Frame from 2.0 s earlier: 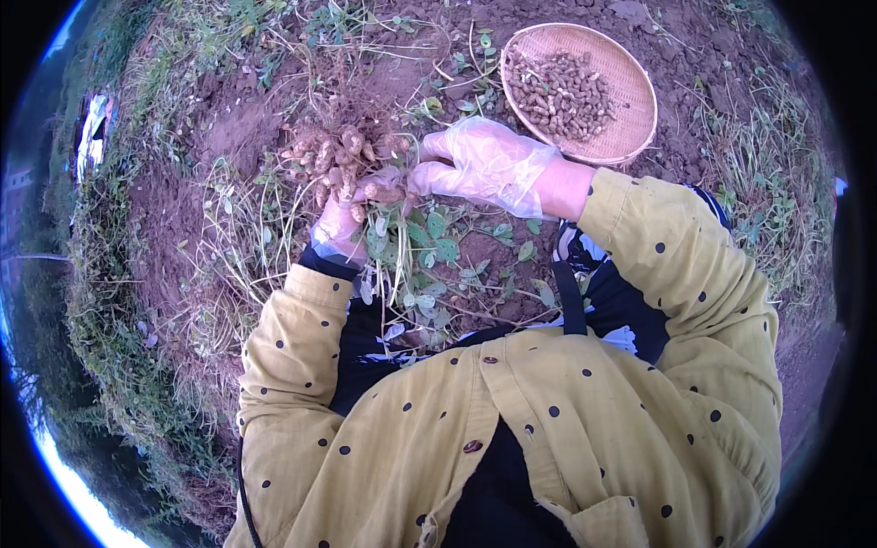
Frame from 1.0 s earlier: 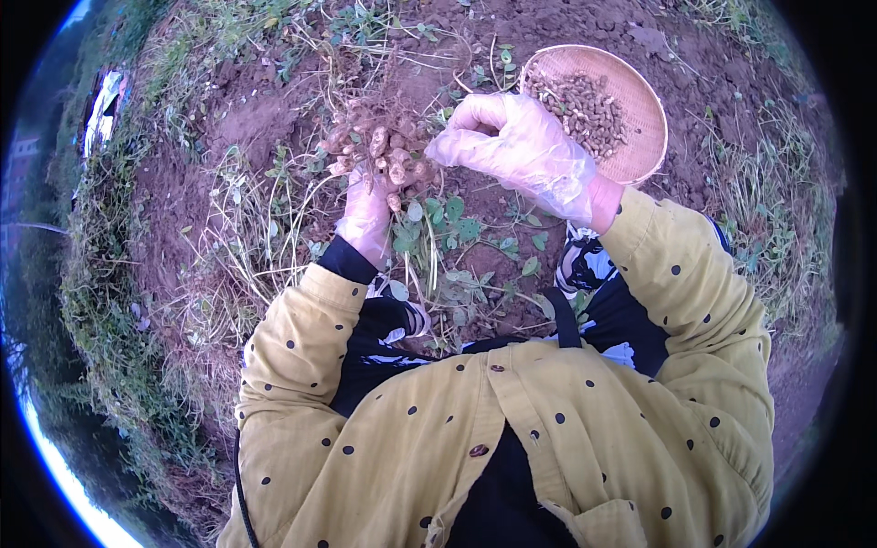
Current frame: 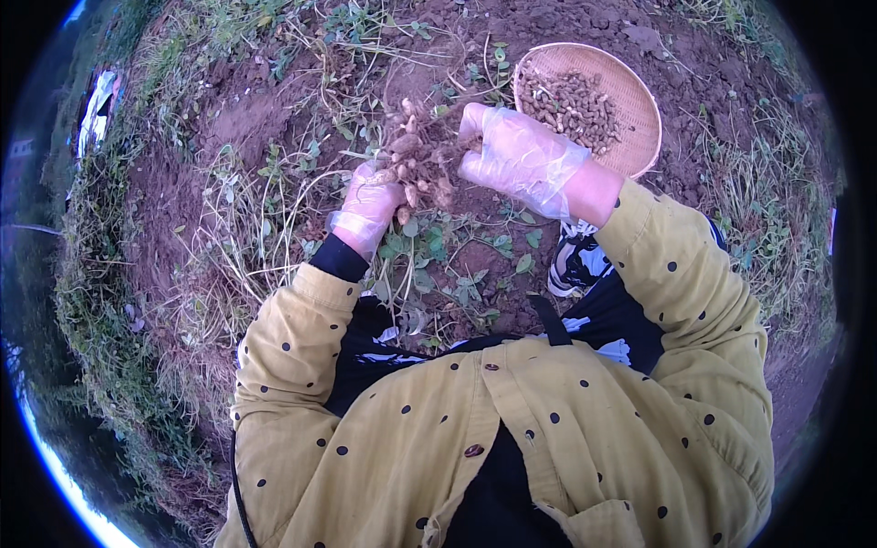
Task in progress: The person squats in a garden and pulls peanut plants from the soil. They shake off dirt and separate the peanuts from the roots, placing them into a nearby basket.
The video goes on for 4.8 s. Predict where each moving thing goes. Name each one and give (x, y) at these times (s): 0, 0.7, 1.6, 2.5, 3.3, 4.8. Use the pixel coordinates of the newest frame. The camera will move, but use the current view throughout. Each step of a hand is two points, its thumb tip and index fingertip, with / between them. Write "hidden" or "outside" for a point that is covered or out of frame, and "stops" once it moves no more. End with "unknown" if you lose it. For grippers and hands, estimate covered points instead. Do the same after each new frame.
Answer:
leafy peanut plant with roots and pods: (411, 175) (410, 163) (406, 160) (352, 181) (373, 161) (376, 148)
left hand: (397, 172)/(404, 153) (412, 167)/(413, 157) (424, 182)/(429, 176) (364, 163)/(376, 159) (405, 165)/(418, 160) (395, 153)/(406, 150)
right hand: (468, 157)/(470, 142) (429, 188)/(447, 167) (445, 159)/(453, 145) (561, 74)/(562, 55) (451, 153)/(450, 160) (417, 270)/(420, 270)

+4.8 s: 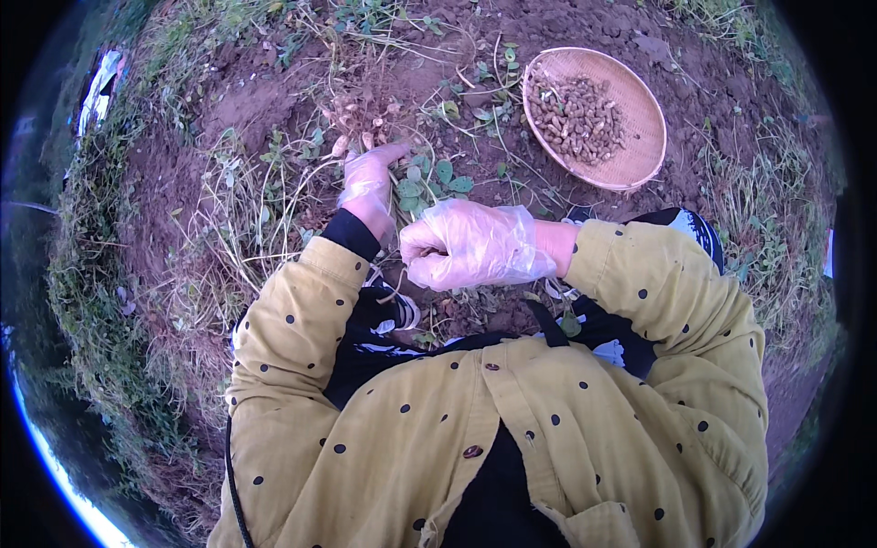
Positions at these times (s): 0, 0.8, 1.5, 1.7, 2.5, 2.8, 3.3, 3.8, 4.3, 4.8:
leafy peanut plant with roots and pods: (384, 140) (398, 151) (348, 155) (366, 168) (425, 199) (435, 183) (443, 181) (428, 155) (436, 159) (400, 134)
left hand: (402, 146)/(414, 143) (427, 166)/(447, 159) (362, 176)/(367, 181) (378, 196)/(394, 186) (390, 182)/(419, 166) (422, 192)/(440, 161) (419, 192)/(435, 163) (411, 167)/(418, 138) (426, 160)/(410, 141) (402, 153)/(393, 141)
right hand: (424, 263)/(425, 263) (440, 164)/(461, 158) (552, 88)/(561, 90) (565, 76)/(560, 50) (521, 63)/(510, 79) (544, 59)/(523, 81) (456, 138)/(471, 137) (478, 139)/(462, 151) (445, 173)/(431, 141) (447, 202)/(438, 211)

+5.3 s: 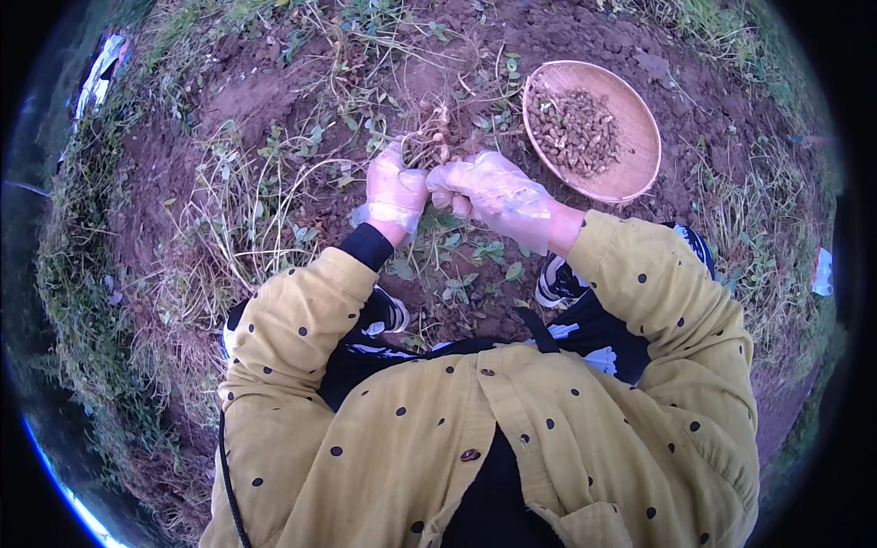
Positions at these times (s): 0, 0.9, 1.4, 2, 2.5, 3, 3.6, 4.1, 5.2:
leafy peanut plant with roots and pods: (428, 142) (427, 157) (449, 172) (444, 162) (410, 131) (420, 130) (417, 128) (409, 125) (391, 135)
left hand: (423, 165)/(416, 141) (440, 174)/(441, 134) (447, 189)/(429, 154) (441, 175)/(439, 144) (413, 131)/(402, 118) (425, 132)/(418, 126) (416, 141)/(391, 132) (413, 133)/(396, 123) (375, 125)/(392, 127)
right hand: (439, 180)/(442, 209) (495, 128)/(491, 104) (479, 161)/(484, 133) (472, 156)/(497, 148) (489, 109)/(478, 116) (447, 177)/(457, 155) (464, 172)/(463, 158) (462, 154)/(469, 142) (573, 93)/(581, 77)

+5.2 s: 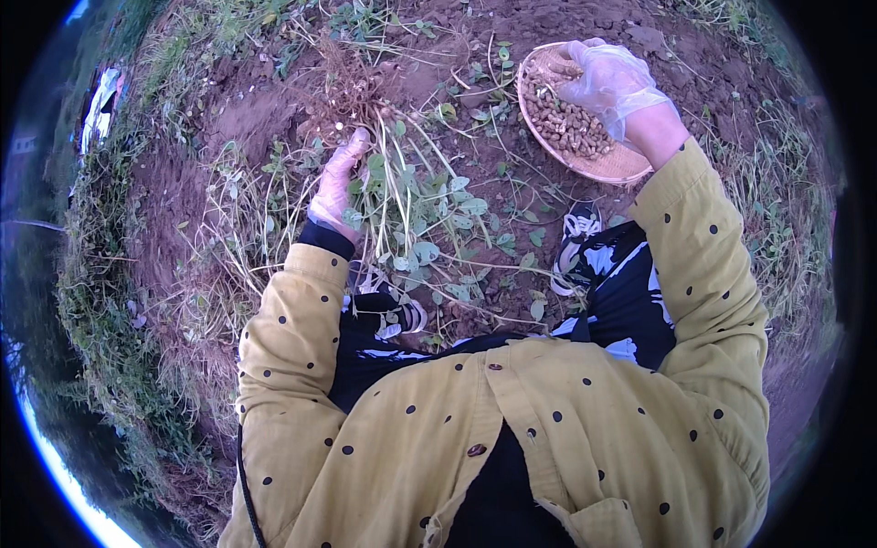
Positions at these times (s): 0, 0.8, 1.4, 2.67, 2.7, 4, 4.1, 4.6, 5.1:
leafy peanut plant with roots and pods: (378, 142) (397, 147) (397, 142) (429, 163) (427, 164) (420, 136) (426, 131) (437, 119) (445, 115)
left hand: (360, 135)/(379, 134) (385, 150)/(400, 150) (384, 157)/(407, 153) (425, 174)/(412, 154) (420, 172)/(409, 155) (413, 147)/(409, 128) (423, 144)/(415, 130) (443, 157)/(430, 138) (465, 169)/(448, 139)
right hand: (555, 75)/(561, 58) (443, 144)/(460, 136) (443, 145)/(451, 147) (463, 139)/(484, 134) (470, 132)/(488, 127) (454, 150)/(458, 127) (455, 133)/(462, 116) (470, 101)/(478, 110) (435, 145)/(451, 113)

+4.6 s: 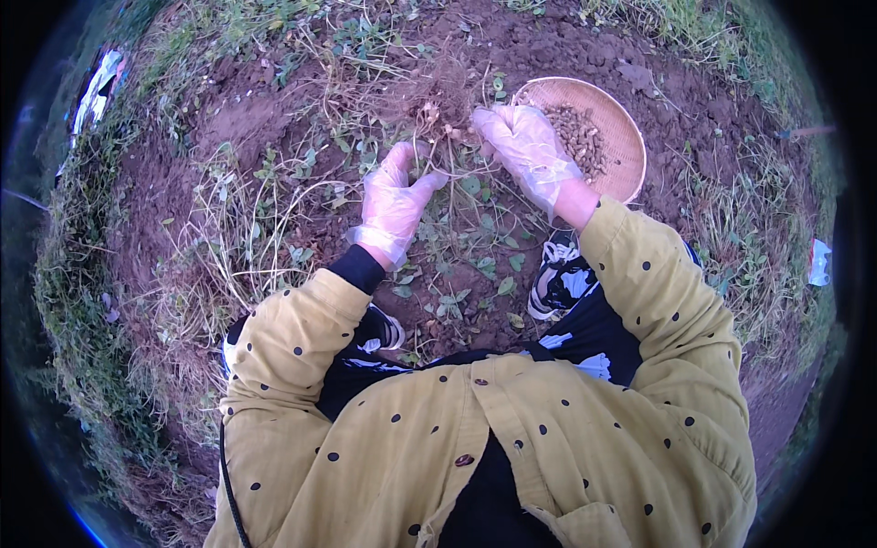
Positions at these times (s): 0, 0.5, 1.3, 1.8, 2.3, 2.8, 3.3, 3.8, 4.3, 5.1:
leafy peanut plant with roots and pods: (441, 140) (450, 136) (449, 148) (447, 156) (461, 113) (800, 227) hidden hidden hidden hidden
leafy peanut plant with roots and pods: hidden hidden hidden hidden hidden hidden hidden hidden (279, 237) (320, 150)
left hand: (443, 176)/(432, 156) (463, 188)/(450, 159) (404, 143)/(402, 147) (416, 163)/(406, 173) (398, 136)/(399, 158) (263, 110)/(273, 119) (191, 180)/(198, 183) (304, 230)/(305, 230) (295, 261)/(291, 249) (323, 165)/(314, 141)
right hand: (475, 125)/(480, 135) (441, 163)/(454, 135) (450, 160)/(457, 124) (458, 175)/(459, 140) (481, 124)/(486, 86) (791, 253)/(808, 237) (691, 145)/(695, 124) (529, 147)/(527, 132) (526, 156)/(522, 141) (509, 167)/(504, 154)

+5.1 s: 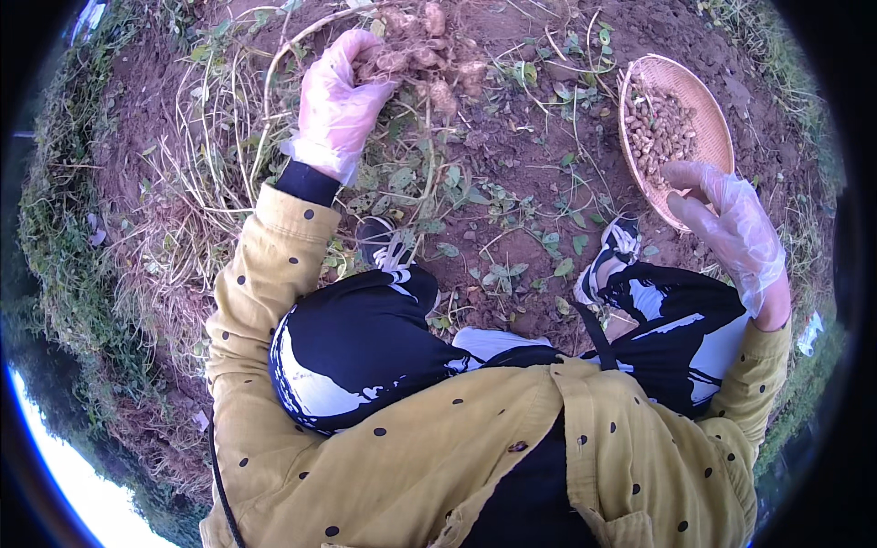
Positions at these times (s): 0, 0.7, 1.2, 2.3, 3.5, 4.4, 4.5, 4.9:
leafy peanut plant with roots and pods: (391, 66) (431, 112) (552, 11) (544, 109) (470, 75) (522, 102) (544, 117) (597, 136)
left hand: (391, 88)/(383, 51) (428, 152)/(406, 123) (538, 42)/(519, 44) (604, 93)/(596, 89) (521, 43)/(519, 64) (562, 34)/(562, 90) (587, 44)/(588, 107) (633, 70)/(629, 128)
right hand: (682, 205)/(672, 177) (690, 235)/(688, 202) (692, 197)/(703, 141) (541, 200)/(557, 157) (721, 154)/(688, 175) (755, 133)/(755, 113) (742, 141)/(748, 107) (623, 179)/(602, 168)

